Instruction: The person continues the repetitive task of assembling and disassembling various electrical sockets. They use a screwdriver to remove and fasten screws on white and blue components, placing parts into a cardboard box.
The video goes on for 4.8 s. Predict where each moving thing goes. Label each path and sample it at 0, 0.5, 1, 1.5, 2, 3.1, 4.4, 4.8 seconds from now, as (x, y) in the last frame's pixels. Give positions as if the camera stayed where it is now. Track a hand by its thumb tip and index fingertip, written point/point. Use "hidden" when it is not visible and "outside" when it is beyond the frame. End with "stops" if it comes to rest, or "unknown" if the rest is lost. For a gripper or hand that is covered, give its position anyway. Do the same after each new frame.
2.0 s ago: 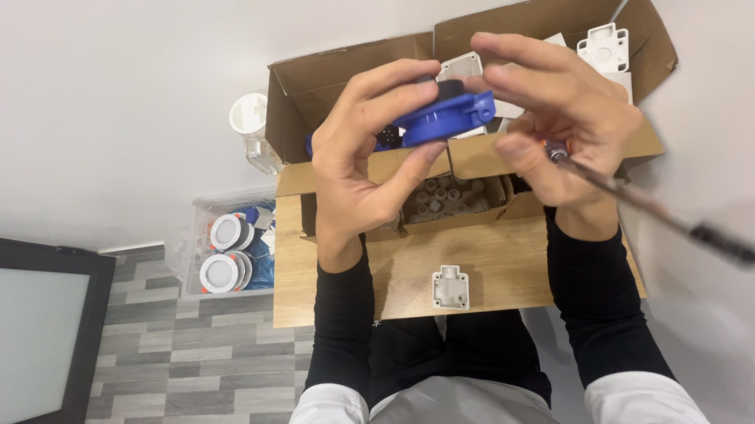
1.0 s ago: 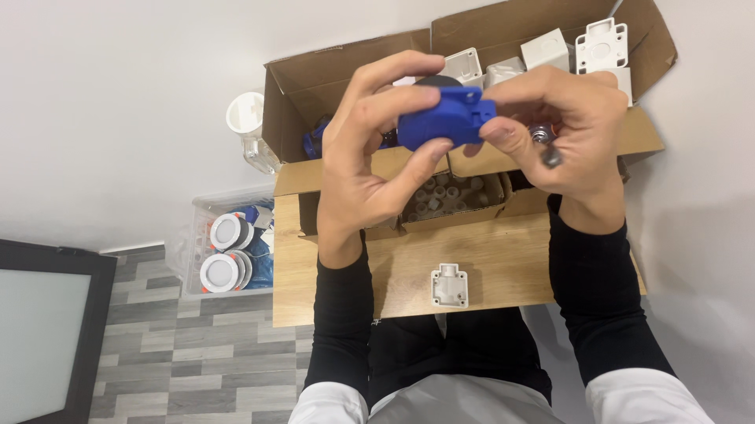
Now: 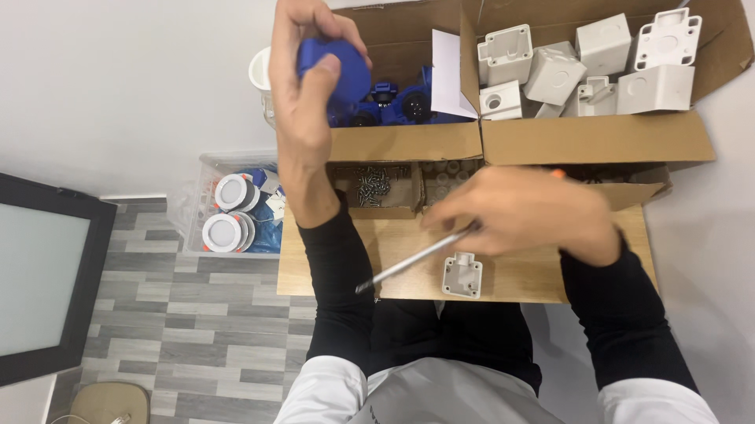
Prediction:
blue socket cover with black insert: (335, 71) (354, 79) hidden hidden hidden hidden hidden hidden
orange-handled screwdriver: (460, 234) (444, 280) (503, 240) (534, 216) (554, 223) (540, 222) (457, 236) (468, 226)
white socket housing: (462, 276) (453, 284) (472, 230) (515, 159) (531, 154) (484, 147) (390, 100) (409, 52)
left hand: (331, 61)/(332, 40) (372, 93)/(358, 67) (413, 55)/(399, 28) (523, 166)/(535, 94) (503, 158)/(543, 77) (528, 187)/(516, 100) (324, 91)/(385, 54) (412, 116)/outside
right hand: (443, 249)/(422, 235) (474, 305)/(461, 278) (494, 256)/(449, 213) (505, 185)/(523, 130) (495, 197)/(567, 114) (501, 189)/(562, 167) (401, 216)/(421, 192) (422, 194)/(446, 165)

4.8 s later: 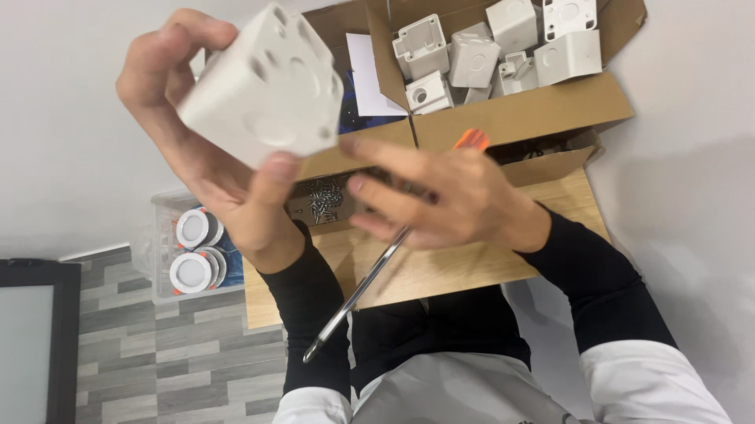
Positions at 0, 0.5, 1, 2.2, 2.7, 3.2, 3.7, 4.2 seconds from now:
orange-handled screwdriver: (399, 239) (466, 41) (476, 29) (492, 73) (501, 69) (512, 85) (416, 245) (445, 217)
white socket housing: (267, 88) (290, 91) (297, 103) (472, 50) (467, 76) (467, 76) (467, 76) hidden
white socket housing: (473, 60) (470, 61) (461, 32) hidden (459, 23) (459, 23) (459, 23) hidden
left hand: (289, 153)/(184, 42) (326, 130)/(228, 52) (312, 138)/(226, 63) (462, 81)/(443, 29) (465, 193)/(428, 155) (418, 418)/(437, 419) (375, 421)/(391, 416) (370, 383)/(375, 376)
right hand: (350, 214)/(359, 185) (448, 56)/(489, 41) (448, 33)/outside (460, 78)/(486, 37) (511, 79)/(480, 32) (503, 98)/(503, 69) (420, 247)/(424, 236) (458, 211)/(457, 210)

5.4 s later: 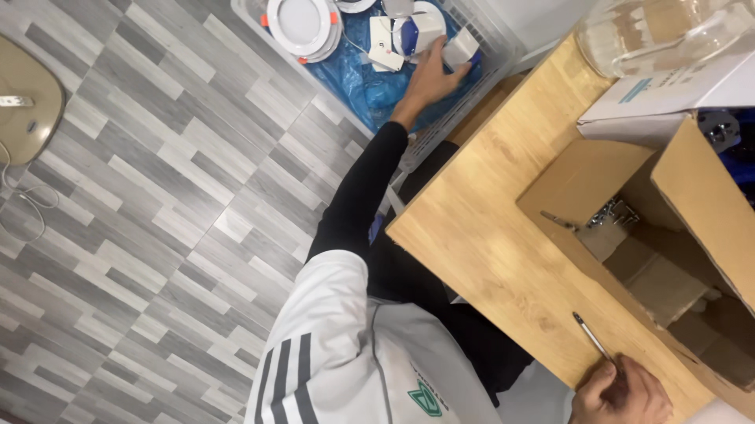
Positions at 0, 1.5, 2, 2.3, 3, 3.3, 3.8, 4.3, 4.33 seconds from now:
orange-handled screwdriver: (606, 356) (661, 405) stops
assembled white and blue socket: (460, 49) (465, 287) outside outside outside (637, 423) outside stops
left hand: (470, 64)/(445, 35) (457, 299)/(463, 234) outside outside outside outside outside outside outside
right hand: (617, 363)/(624, 357) outside/(668, 423) outside/(655, 409) (593, 415)/(649, 407) (593, 399)/(667, 401) (595, 399)/(660, 398) (592, 400)/(668, 412) stops

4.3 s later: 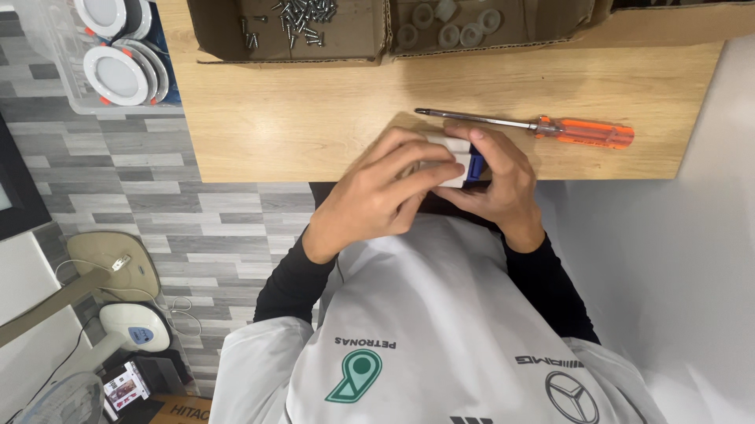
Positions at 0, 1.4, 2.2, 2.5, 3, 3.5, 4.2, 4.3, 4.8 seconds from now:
orange-handled screwdriver: (531, 125) (531, 125) (531, 125) (531, 125) (551, 132) (582, 164) (562, 160) stops
assembled white and blue socket: (455, 161) (452, 165) (451, 166) (458, 170) (443, 159) (414, 126) stops
translucent plastic gland nut: hidden (359, 123) (397, 55) (413, 24) stops
left hand: (436, 171)/(463, 170) (350, 107)/(382, 105) (429, 67)/(415, 55) (466, 192)/(452, 177) (473, 181)/(473, 149) (442, 144)/(443, 113) (436, 148)/(441, 113) stops
right hand: (424, 174)/(471, 127) (425, 177)/(471, 134) (422, 184)/(469, 137) (546, 162)/(579, 140) (571, 149)/(603, 131) (653, 180)/(670, 166) (628, 171)/(643, 160) (626, 172)/(643, 160) (606, 186)/(623, 167)

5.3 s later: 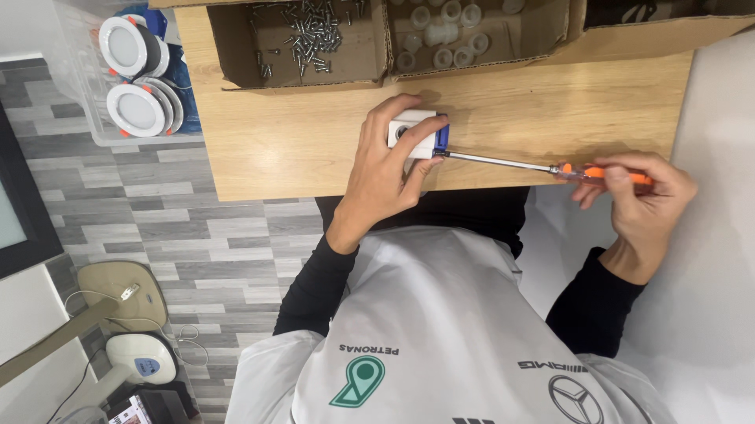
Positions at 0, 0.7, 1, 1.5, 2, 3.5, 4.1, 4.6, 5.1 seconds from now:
left hand: (439, 151)/(442, 119) (440, 152)/(441, 120) (441, 153)/(442, 119) (441, 152)/(442, 120) (440, 151)/(443, 119) (440, 152)/(441, 120) (441, 153)/(441, 119) (442, 152)/(443, 118) (451, 159)/(452, 135)
right hand: (610, 163)/(600, 162) (600, 167)/(605, 156) (587, 184)/(611, 165) (597, 183)/(617, 167) (607, 181)/(615, 171) (627, 165)/(608, 158) (624, 185)/(610, 159) (592, 194)/(613, 186) (603, 194)/(627, 194)

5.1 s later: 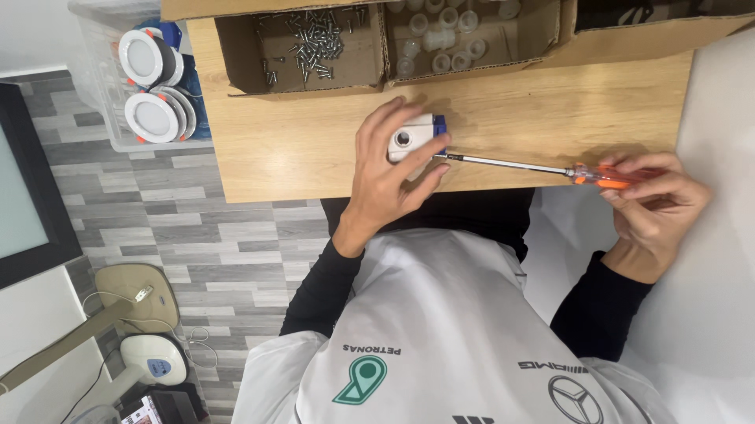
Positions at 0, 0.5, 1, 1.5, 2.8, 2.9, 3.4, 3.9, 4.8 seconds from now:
orange-handled screwdriver: (564, 172) (568, 173) (580, 172) (592, 167) (570, 158) (567, 159) (559, 163) stops
small metal screw: (441, 155) (405, 121) (361, 79) hidden hidden hidden hidden hidden hidden
left hand: (447, 161)/(447, 137) (448, 166)/(445, 158) (368, 89)/(349, 82) (451, 168)/(424, 126) (453, 162)/(443, 139) stops
right hand: (604, 195)/(627, 195) (607, 197)/(633, 197) (625, 193)/(648, 198) (667, 179)/(678, 161) (651, 167)/(654, 154) (647, 165)/(650, 153) (620, 159)/(615, 160) (630, 166)/(610, 147) (607, 168)/(614, 159)

